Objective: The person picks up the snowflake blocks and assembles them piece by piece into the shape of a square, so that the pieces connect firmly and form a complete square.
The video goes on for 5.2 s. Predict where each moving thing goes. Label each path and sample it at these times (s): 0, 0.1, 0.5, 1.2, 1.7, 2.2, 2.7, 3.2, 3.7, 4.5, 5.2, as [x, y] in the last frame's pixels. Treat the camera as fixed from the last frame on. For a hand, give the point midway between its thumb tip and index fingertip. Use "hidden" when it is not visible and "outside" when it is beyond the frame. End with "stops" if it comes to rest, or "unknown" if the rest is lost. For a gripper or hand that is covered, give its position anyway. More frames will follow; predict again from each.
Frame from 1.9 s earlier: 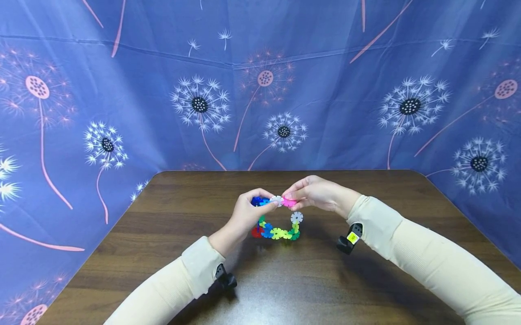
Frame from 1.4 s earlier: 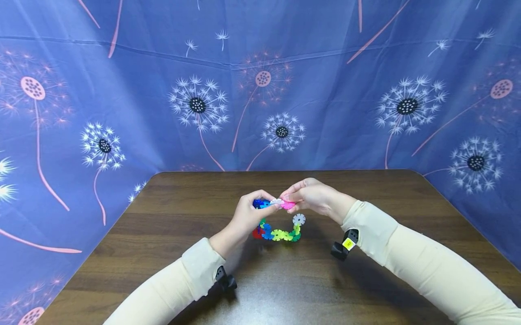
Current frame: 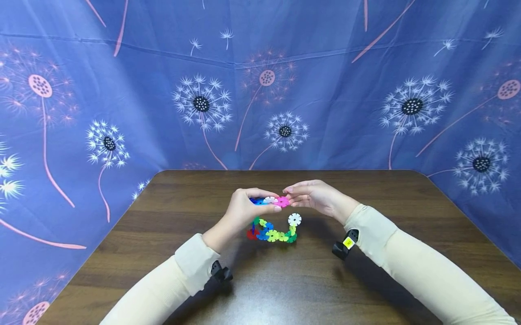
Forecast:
blue and yellow snowflake block piece: [266, 225] [266, 225] [266, 225] [268, 224] [269, 224] [277, 213] [293, 201] [298, 195] [295, 199] [293, 199] [291, 194]
right hand: [291, 193] [290, 194] [281, 208] [271, 230] [273, 227] [283, 217] [297, 203] [304, 197] [300, 200] [298, 202] [299, 192]

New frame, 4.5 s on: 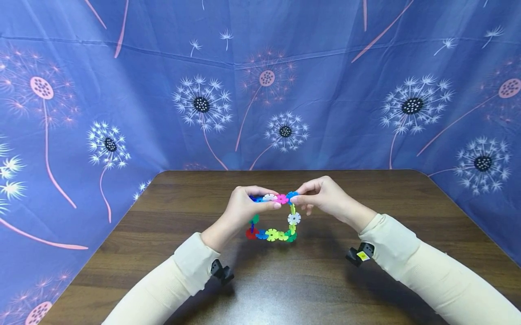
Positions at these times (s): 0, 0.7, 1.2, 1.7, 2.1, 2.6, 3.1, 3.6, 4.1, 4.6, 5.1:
blue and yellow snowflake block piece: [292, 199] [291, 194] [289, 190] [288, 189] [288, 190] [286, 189] [280, 194] [276, 194] [276, 195] [279, 198] [275, 193]
left hand: [284, 200] [283, 196] [281, 192] [280, 193] [281, 193] [283, 196] [287, 201] [287, 205] [288, 204] [289, 210] [287, 204]
right hand: [298, 202] [299, 192] [304, 211] [301, 210] [300, 209] [302, 206] [301, 205] [300, 204] [298, 207] [298, 209] [296, 201]

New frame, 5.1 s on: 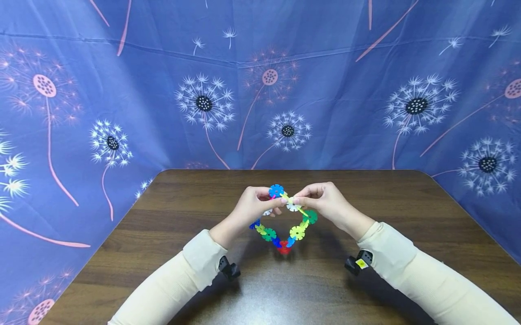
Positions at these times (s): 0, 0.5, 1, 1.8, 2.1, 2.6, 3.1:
multicolored snowflake block frame: [282, 220] [279, 212] [280, 205] [290, 201] [291, 203] stops
blue and yellow snowflake block piece: [278, 193] [270, 185] [264, 181] [274, 183] [275, 187] [277, 192] [278, 194]
left hand: [290, 204] [284, 191] [279, 184] [283, 200] stops
right hand: [298, 202] [304, 192] [306, 201] [313, 193] [313, 196] [313, 199] [313, 200]

